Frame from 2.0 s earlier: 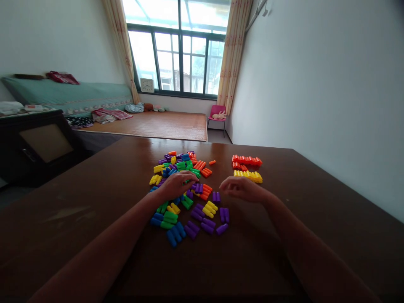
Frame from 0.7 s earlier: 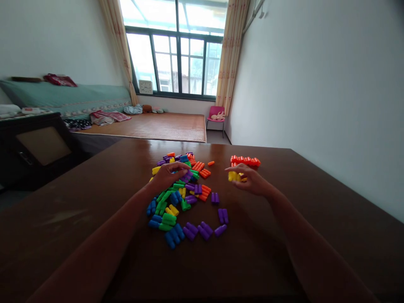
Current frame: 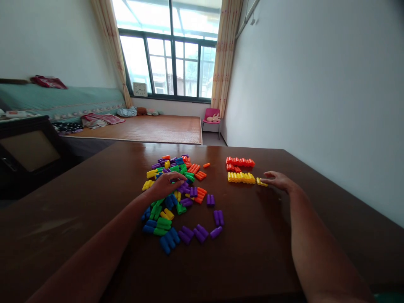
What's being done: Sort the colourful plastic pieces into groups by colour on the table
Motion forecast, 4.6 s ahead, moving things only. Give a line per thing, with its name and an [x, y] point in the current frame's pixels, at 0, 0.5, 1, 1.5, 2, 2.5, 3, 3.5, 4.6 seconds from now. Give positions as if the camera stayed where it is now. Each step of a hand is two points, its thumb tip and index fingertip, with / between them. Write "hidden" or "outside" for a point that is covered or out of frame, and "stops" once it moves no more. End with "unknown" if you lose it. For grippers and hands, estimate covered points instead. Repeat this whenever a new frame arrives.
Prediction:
yellow plastic piece: hidden hidden hidden [173, 179] [173, 179] [178, 171] [181, 170] [235, 169] hidden
yellow plastic piece: hidden hidden hidden hidden hidden [153, 178] [154, 178] [154, 168] [196, 187]
left hand: [184, 182]/[187, 181] [179, 180]/[181, 181] [165, 179]/[168, 173] [152, 176]/[155, 176] [149, 172]/[154, 171] [160, 181]/[161, 172] [155, 180]/[158, 174] [154, 172]/[154, 164] [192, 189]/[200, 176]
right hand: [262, 179]/[264, 176] [260, 184]/[257, 176] [234, 176]/[228, 172] [190, 178]/[185, 178] [174, 182]/[172, 178] [178, 175]/[176, 168] [179, 177]/[181, 171] [235, 170]/[236, 166] [221, 185]/[215, 177]

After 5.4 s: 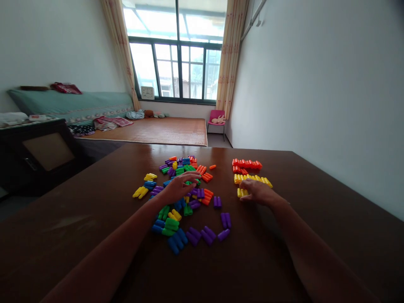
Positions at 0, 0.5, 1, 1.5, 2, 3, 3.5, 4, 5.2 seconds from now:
yellow plastic piece: [140, 192] [140, 193] [140, 193] [157, 172] [213, 200] [252, 188] stops
yellow plastic piece: [150, 177] [150, 177] [150, 177] [150, 177] [150, 177] [150, 177] [150, 177] [153, 181] [255, 182]
left hand: [197, 185]/[202, 181] [175, 167]/[177, 164] [143, 186]/[139, 187] [159, 178]/[164, 168] [212, 207]/[215, 186] [168, 166]/[168, 162] [154, 178]/[155, 173] [156, 183]/[155, 178] [204, 188]/[205, 184]
right hand: [243, 198]/[242, 191] [244, 191]/[243, 189] [238, 185]/[239, 183] [228, 187]/[228, 187] [214, 205]/[216, 197] [253, 193]/[257, 191] [253, 182]/[257, 186] [246, 177]/[250, 180] [255, 188]/[254, 182]

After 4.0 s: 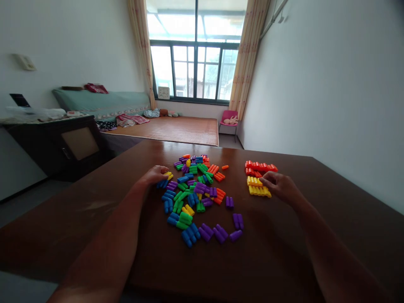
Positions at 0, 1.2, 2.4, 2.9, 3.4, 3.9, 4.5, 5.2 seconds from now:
yellow plastic piece: [169, 176] [270, 186] [264, 183] hidden hidden hidden hidden hidden
yellow plastic piece: [188, 162] [188, 162] [188, 162] [189, 163] [225, 184] [275, 187] [277, 194] hidden
left hand: [171, 178]/[170, 173] [218, 187]/[219, 183] [185, 183]/[188, 179] [189, 168]/[194, 164] [225, 183]/[221, 182] [215, 180]/[215, 177] [210, 179]/[212, 177] [212, 200]/[217, 194]
right hand: [261, 180]/[265, 183] [270, 192]/[268, 185] [256, 181]/[257, 183] [249, 185]/[250, 187] [234, 193]/[231, 180] [277, 188]/[279, 188] [276, 192]/[282, 195] [244, 188]/[246, 190]

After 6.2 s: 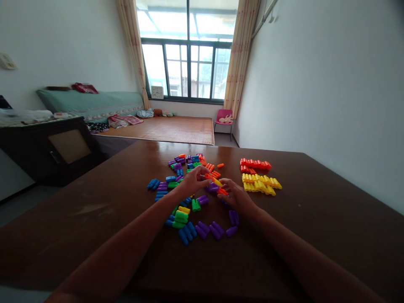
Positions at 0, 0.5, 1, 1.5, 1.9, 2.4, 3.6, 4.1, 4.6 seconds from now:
yellow plastic piece: [217, 182] [248, 175] [279, 190] stops
yellow plastic piece: hidden hidden hidden [191, 194] [190, 193] [199, 185] [276, 182] hidden hidden
yellow plastic piece: [184, 210] [184, 210] [184, 210] [184, 210] [184, 210] [184, 210] [184, 210] [187, 214] [192, 195]
left hand: [213, 182]/[211, 175] [210, 185]/[208, 185] [206, 186]/[205, 186] [199, 185]/[198, 182] [185, 194]/[190, 194] [197, 190]/[201, 187] [205, 191]/[206, 190] [188, 213]/[195, 205] [193, 201]/[196, 194]
right hand: [220, 195]/[219, 183] [251, 175]/[248, 172] [278, 190]/[282, 188] [281, 194]/[282, 191] [265, 181]/[269, 184] [241, 185]/[244, 186] [276, 179]/[280, 183] [254, 176]/[256, 179] [233, 190]/[235, 193]

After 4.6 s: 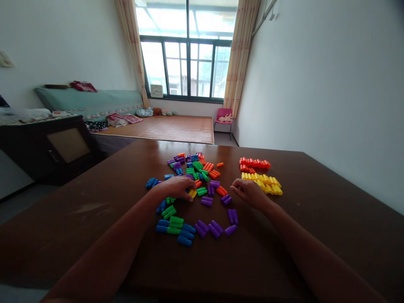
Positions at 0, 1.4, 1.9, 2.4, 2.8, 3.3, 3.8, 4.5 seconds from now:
yellow plastic piece: [192, 194] [189, 183] stops
single purple plastic peg: [230, 230] hidden hidden [222, 194] [224, 203] [288, 166] [281, 169] [280, 169]
purple plastic piece: [233, 216] hidden hidden hidden hidden hidden hidden [283, 147]
purple plastic piece: [226, 199] [223, 198] [220, 194] [217, 190] [215, 188] stops
green plastic piece: [175, 226] [169, 214] [169, 207] stops
orange plastic piece: [222, 191] [217, 189] [216, 180] stops
left hand: [192, 199]/[195, 192] [218, 232]/[229, 224] [193, 184]/[197, 183] [165, 170]/[167, 172] [165, 173]/[167, 173] [167, 175]/[168, 174] [165, 174]/[166, 173] [175, 174]/[177, 175]
right hand: [232, 189]/[235, 191] [223, 193]/[220, 186] [224, 191]/[222, 184] [224, 201]/[219, 191] [227, 210]/[217, 204] [283, 168]/[283, 163] [281, 171]/[283, 168] [278, 151]/[279, 147]

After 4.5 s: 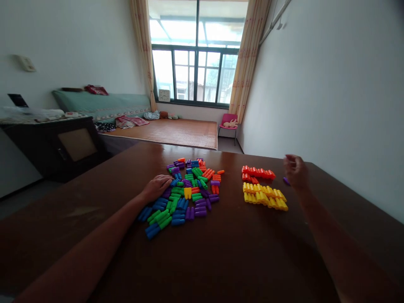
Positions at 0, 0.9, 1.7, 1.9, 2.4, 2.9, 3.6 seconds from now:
purple plastic piece: [290, 158] hidden [298, 181] [296, 180] [294, 180] [292, 181] [294, 183]

